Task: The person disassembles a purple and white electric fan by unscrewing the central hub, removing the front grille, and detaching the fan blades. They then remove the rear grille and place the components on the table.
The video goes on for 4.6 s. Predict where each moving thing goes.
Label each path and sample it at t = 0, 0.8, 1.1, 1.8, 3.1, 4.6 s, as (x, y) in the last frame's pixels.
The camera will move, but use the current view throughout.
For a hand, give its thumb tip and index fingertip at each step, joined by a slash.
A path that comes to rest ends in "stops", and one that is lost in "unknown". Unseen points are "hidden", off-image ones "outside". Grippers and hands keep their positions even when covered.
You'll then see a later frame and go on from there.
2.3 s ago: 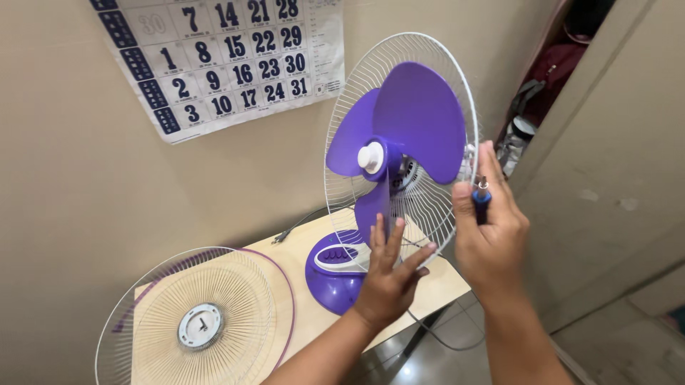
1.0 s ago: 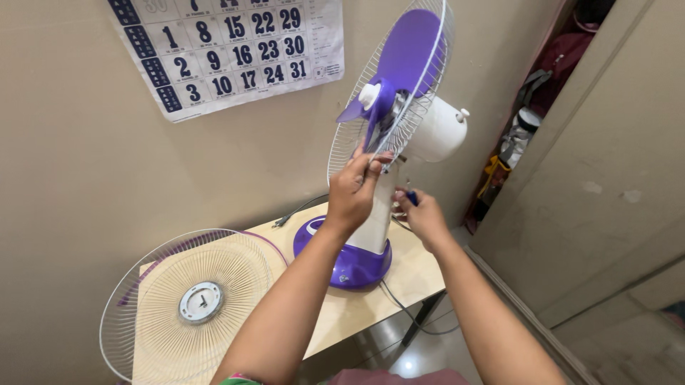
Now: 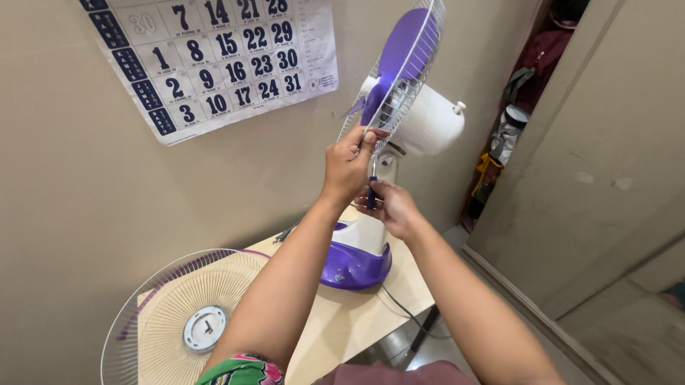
purple and white electric fan: (385, 150) (394, 141) (401, 146) (444, 156) (427, 203) (418, 236)
blue-handled screwdriver: (372, 188) (445, 143) (466, 151) (518, 155) (510, 184) (478, 198)
left hand: (375, 132)/(382, 132) (408, 161)/(414, 156) (422, 178)/(424, 161) (430, 220)/(410, 189) (423, 266)/(398, 235) (423, 286)/(395, 262)
right hand: (376, 182)/(368, 185) (473, 121)/(451, 117) (446, 133)/(460, 129) (514, 137)/(508, 130) (526, 154)/(493, 155) (485, 167)/(464, 180)

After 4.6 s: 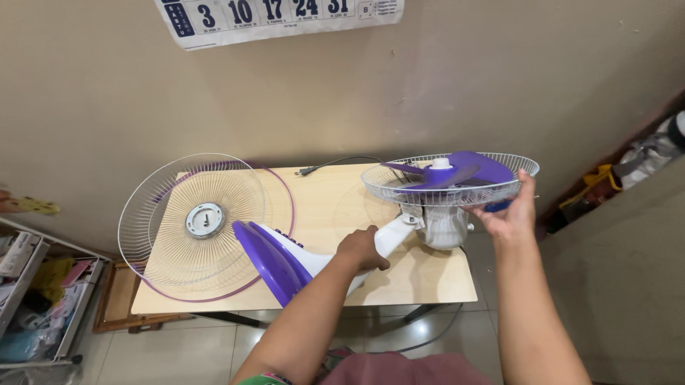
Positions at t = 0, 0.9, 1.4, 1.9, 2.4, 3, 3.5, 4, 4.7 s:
blue-handled screwdriver: (499, 205) (429, 222) (433, 211) (438, 213) (436, 215) (438, 212) (439, 216) (425, 213) (419, 216)
left hand: (384, 270)/(373, 233) (386, 271)/(375, 234) (394, 268)/(376, 234) (418, 222)/(397, 210) (421, 226)/(397, 210) (421, 226)/(397, 207) (420, 227)/(397, 208) (416, 222)/(400, 208) (421, 226)/(399, 208)
right hand: (524, 172)/(497, 177) (434, 229)/(428, 226) (423, 209)/(425, 208) (431, 209)/(429, 210) (425, 211)/(429, 211) (425, 209)/(429, 213) (429, 212)/(431, 215) (412, 211)/(421, 210) (423, 216)/(428, 212)

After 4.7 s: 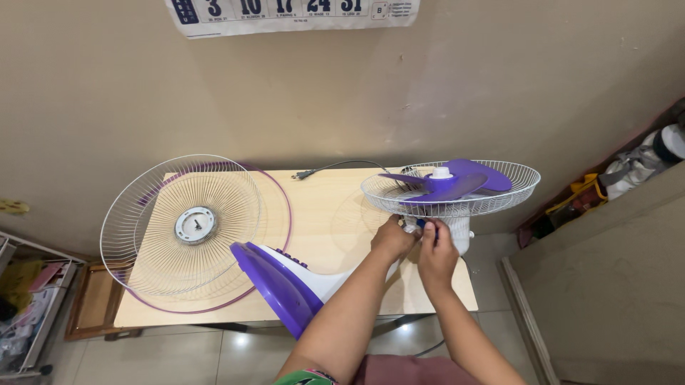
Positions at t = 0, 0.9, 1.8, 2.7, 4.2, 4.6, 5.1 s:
purple and white electric fan: (407, 218) (410, 218) (419, 213) (500, 180) (425, 161) (430, 142) (431, 140)
blue-handled screwdriver: (422, 224) (451, 236) (504, 242) outside (505, 275) (574, 214) (551, 146)
left hand: (422, 233)/(399, 213) (421, 233)/(399, 215) (422, 231)/(400, 217) (471, 210)/(471, 189) (422, 185)/(425, 166) (338, 212)/(327, 201) (539, 263)/(532, 206)
right hand: (427, 224)/(431, 219) (461, 234)/(467, 229) (525, 198)/(520, 203) (641, 233)/outside (452, 282)/(543, 209) (558, 182)/(551, 170) (533, 119)/(535, 105)

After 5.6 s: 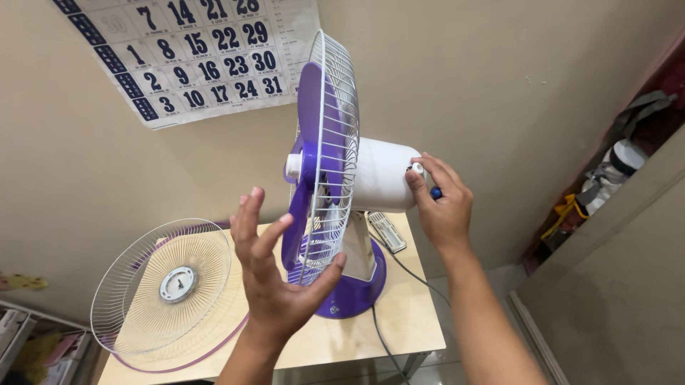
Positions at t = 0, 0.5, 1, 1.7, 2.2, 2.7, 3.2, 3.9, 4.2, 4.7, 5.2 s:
purple and white electric fan: (345, 192) (349, 190) (352, 188) (341, 185) (288, 226) stops
blue-handled screwdriver: (436, 192) (449, 217) (418, 221) (380, 225) (284, 266) (226, 291) (240, 292) (262, 292) stops
white wire front grille: (173, 286) (173, 286) (173, 286) (173, 286) (173, 286) (173, 286) (141, 310) (187, 290) (180, 286) (152, 280) (171, 283)
left hand: (340, 257)/(287, 220) (350, 256)/(295, 208) (347, 257)/(314, 204) (336, 264)/(319, 210) (191, 249)/(179, 211) (157, 298)/(159, 282) (109, 298)/(101, 286) (115, 304)/(126, 294) (107, 301)/(118, 290) (96, 283)/(102, 270) (106, 300)/(116, 288)
right hand: (407, 172)/(418, 158) (427, 190)/(439, 182) (355, 227)/(354, 230) (372, 210)/(374, 204) (255, 315)/(265, 309) (221, 298)/(233, 283) (281, 286)/(284, 280) (232, 283)/(231, 273) (172, 304)/(169, 295) (181, 286)/(181, 280) (188, 285)/(184, 280)

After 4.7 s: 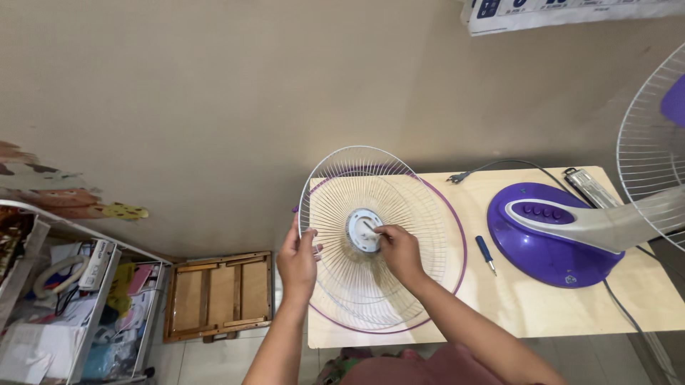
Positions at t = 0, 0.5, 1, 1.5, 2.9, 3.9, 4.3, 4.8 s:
white wire front grille: (364, 231) (368, 232) (365, 241) (364, 246) (354, 245) (360, 239) (364, 239) (358, 214)
small dark screws: (370, 227) hidden hidden hidden (450, 223) (444, 236) stops
left hand: (310, 231)/(300, 214) (308, 248)/(302, 233) (301, 254)/(301, 245) (303, 255)/(303, 244) (287, 257)/(283, 244) (293, 252)/(288, 236) (295, 247)/(290, 235) (290, 224)/(280, 202)
right hand: (383, 239)/(377, 231) (379, 236)/(370, 229) (380, 248)/(379, 251) (378, 250)/(378, 250) (447, 222)/(450, 221) (369, 255)/(363, 247) (466, 228)/(465, 225) (428, 221)/(429, 215)

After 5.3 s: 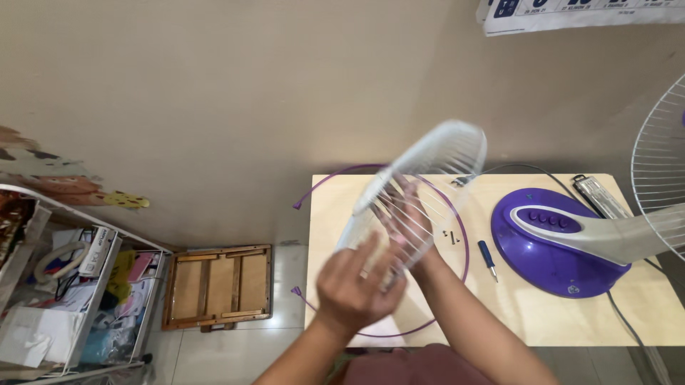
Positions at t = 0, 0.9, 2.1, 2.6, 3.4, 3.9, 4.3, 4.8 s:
white wire front grille: (407, 203) (431, 243) (434, 240) (432, 237) (353, 238) (363, 250) stops
round white grille cap: (370, 192) (413, 221) (401, 217) (345, 215) (246, 247) (265, 242) (352, 241) (384, 243)
left hand: (398, 266)/(397, 239) (429, 244)/(397, 199) (425, 240)/(390, 198) (330, 213)/(347, 204) (203, 260)/(236, 232) (234, 239)/(261, 226) (325, 225)/(333, 225) (366, 245)/(361, 229)
right hand: (414, 185)/(393, 171) (465, 213)/(420, 205) (459, 208)/(412, 213) (467, 202)/(418, 213) (324, 261)/(349, 254) (332, 278)/(356, 260) (382, 243)/(382, 246) (403, 251)/(407, 237)

